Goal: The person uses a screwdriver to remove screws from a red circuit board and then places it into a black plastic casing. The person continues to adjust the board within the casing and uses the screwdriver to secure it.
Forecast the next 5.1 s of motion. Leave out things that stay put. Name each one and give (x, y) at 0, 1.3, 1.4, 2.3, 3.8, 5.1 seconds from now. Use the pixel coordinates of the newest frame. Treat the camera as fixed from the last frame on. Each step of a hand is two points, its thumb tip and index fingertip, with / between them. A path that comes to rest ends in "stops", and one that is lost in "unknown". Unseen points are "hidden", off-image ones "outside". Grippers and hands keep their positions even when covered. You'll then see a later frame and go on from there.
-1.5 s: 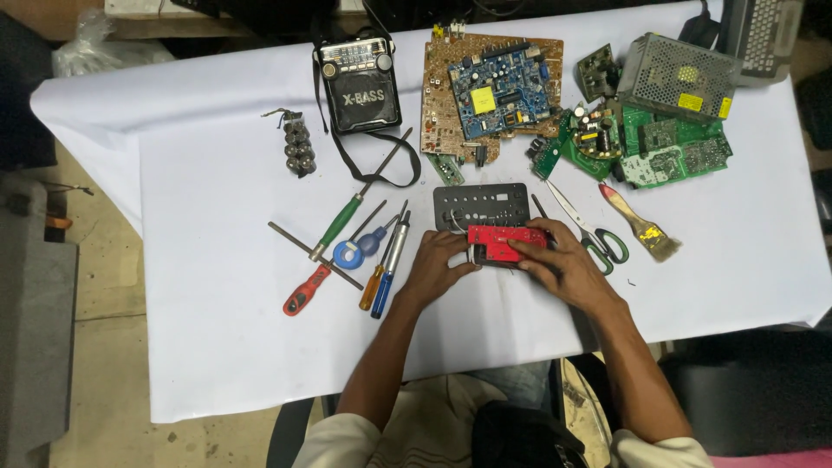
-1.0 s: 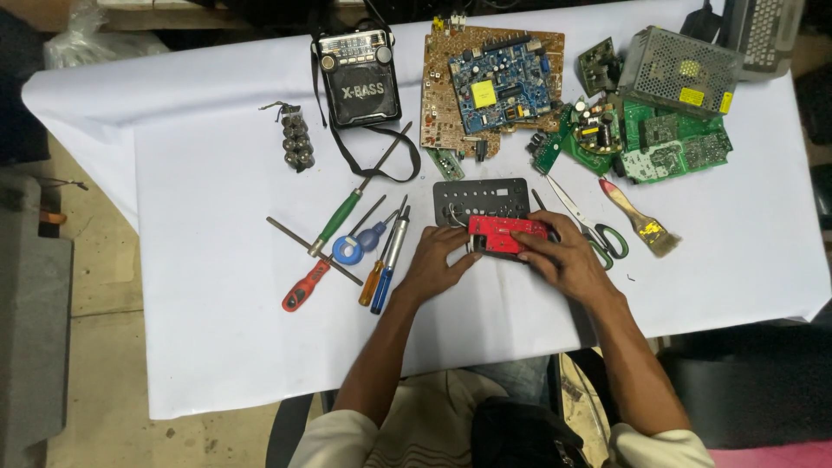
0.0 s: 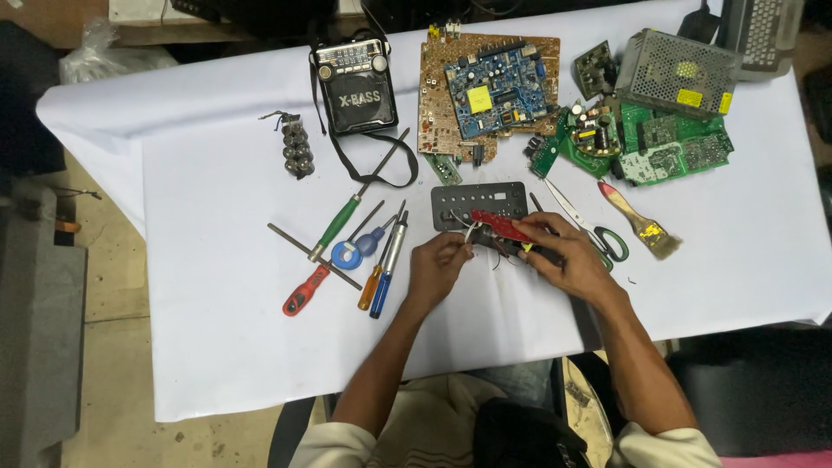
red circuit board: (502, 227) (505, 238) (506, 237) (504, 235) (511, 244) (495, 241)
black plastic casing: (498, 243) (480, 244) (480, 245) (478, 244) (485, 253) hidden
left hand: (470, 250)/(468, 242) (477, 256)/(484, 227) (479, 258)/(485, 225) (482, 261)/(481, 231) stops
right hand: (522, 257)/(515, 228) (520, 262)/(512, 237) (520, 259)/(511, 236) (517, 257)/(514, 241) (525, 270)/(523, 253) (508, 266)/(505, 248)

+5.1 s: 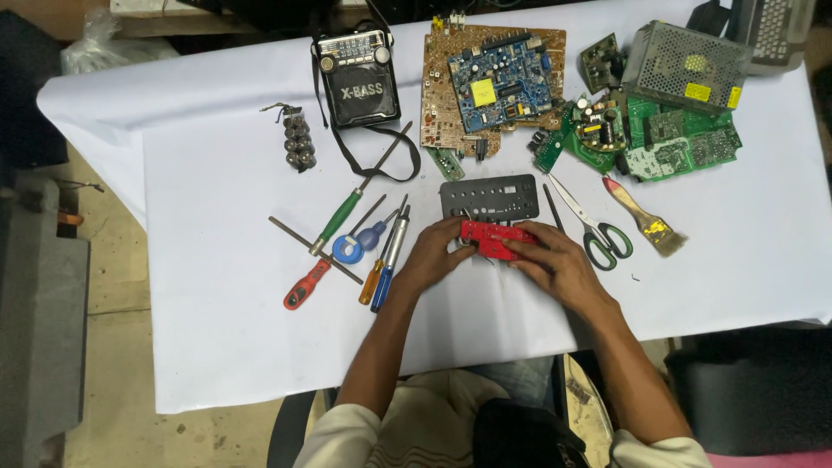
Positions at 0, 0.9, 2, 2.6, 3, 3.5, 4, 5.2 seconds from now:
red circuit board: (498, 239) (498, 240) (503, 221) (505, 219) (505, 215) (506, 218) (506, 219) (496, 221)
right hand: (510, 264)/(508, 247) (510, 263)/(506, 249) (532, 225)/(516, 217) (536, 217)/(517, 212) (540, 213)/(519, 210) (538, 213)/(519, 209) (539, 218)/(520, 213) (531, 233)/(512, 222)

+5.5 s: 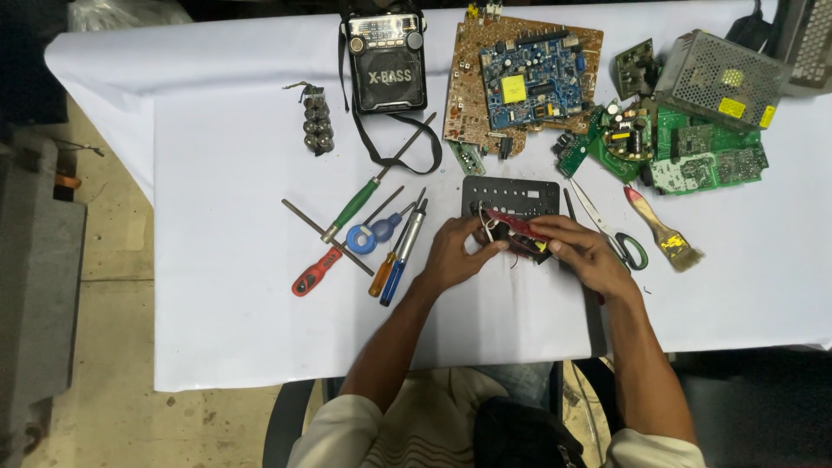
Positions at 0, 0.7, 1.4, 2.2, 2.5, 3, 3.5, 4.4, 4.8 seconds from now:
red circuit board: (516, 226) (517, 242) (509, 242) stops
left hand: (505, 248)/(495, 229) (494, 253)/(497, 218) (488, 253)/(489, 227) (506, 269)/(490, 218) (505, 258)/(501, 231) stops
right hand: (548, 245)/(531, 230) (535, 269)/(525, 253) (531, 266)/(520, 256) (526, 265)/(517, 254) (521, 263)/(513, 249) (630, 236)/(643, 211) (586, 260)/(585, 249) (537, 263)/(539, 222) (537, 263)/(539, 222)

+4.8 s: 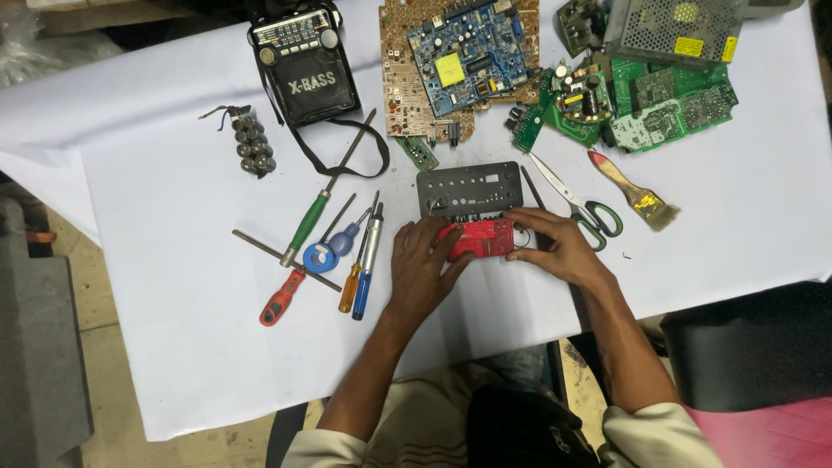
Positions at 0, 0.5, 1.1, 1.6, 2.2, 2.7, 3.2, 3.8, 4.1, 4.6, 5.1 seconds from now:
right hand: (510, 258)/(505, 215) (511, 257)/(506, 214) (530, 234)/(534, 233) (520, 228)/(525, 230) (524, 227)/(519, 225) (511, 226)/(508, 225) (506, 230)/(507, 232) (512, 235)/(510, 233) (509, 233)/(510, 233) (513, 226)/(515, 231) (510, 227)/(519, 229)

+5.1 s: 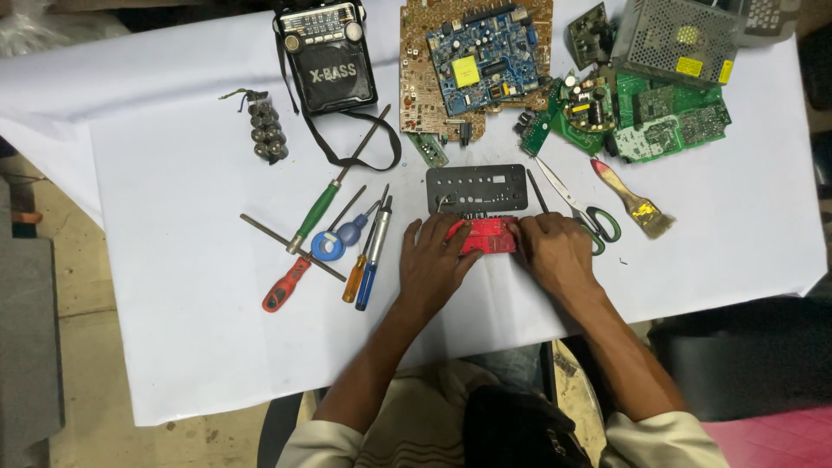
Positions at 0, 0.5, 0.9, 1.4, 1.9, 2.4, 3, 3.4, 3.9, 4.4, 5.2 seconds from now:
long screwdriver with dark red handle: (545, 207) (545, 207) (562, 229) (599, 224) (611, 234) (604, 234) (584, 228) (578, 221) (574, 219) stops
right hand: (519, 227)/(528, 229) (565, 236)/(573, 237) (559, 249)/(578, 239) (602, 240)/(623, 233) (642, 245)/(654, 233) (632, 244)/(648, 231) (590, 235)/(651, 220) (596, 227)/(631, 204) (610, 232)/(617, 202) (616, 217)/(617, 198) (588, 215)/(606, 198)

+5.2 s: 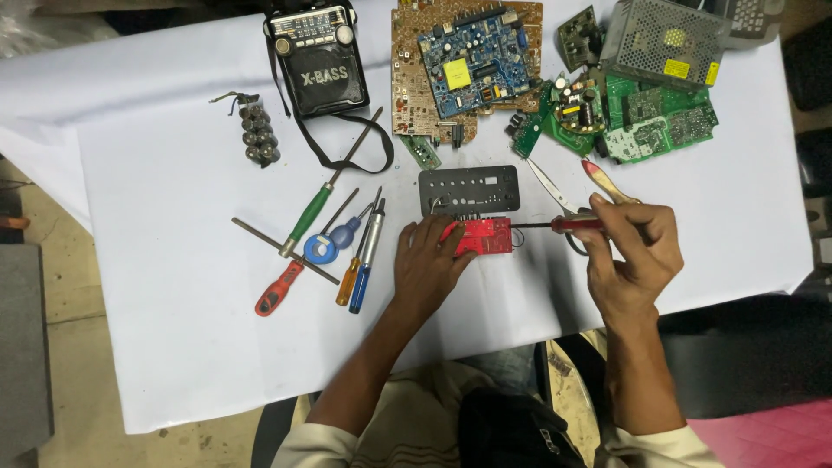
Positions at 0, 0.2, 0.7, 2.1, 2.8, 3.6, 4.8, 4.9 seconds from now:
long screwdriver with dark red handle: (563, 225) (562, 223) (561, 218) (569, 216) (607, 276) (568, 262) (545, 249) (545, 249)
left hand: (475, 248)/(459, 228) (474, 249)/(460, 227) (474, 248)/(459, 227) (473, 254)/(462, 227) (463, 261)/(428, 232) (471, 264)/(438, 241) stops
right hand: (582, 220)/(600, 203) (594, 222)/(598, 204) (593, 228)/(599, 193) (572, 210)/(597, 171) (610, 279)/(622, 271) (551, 277)/(555, 275) (526, 238)/(525, 235) (525, 233)/(526, 233)

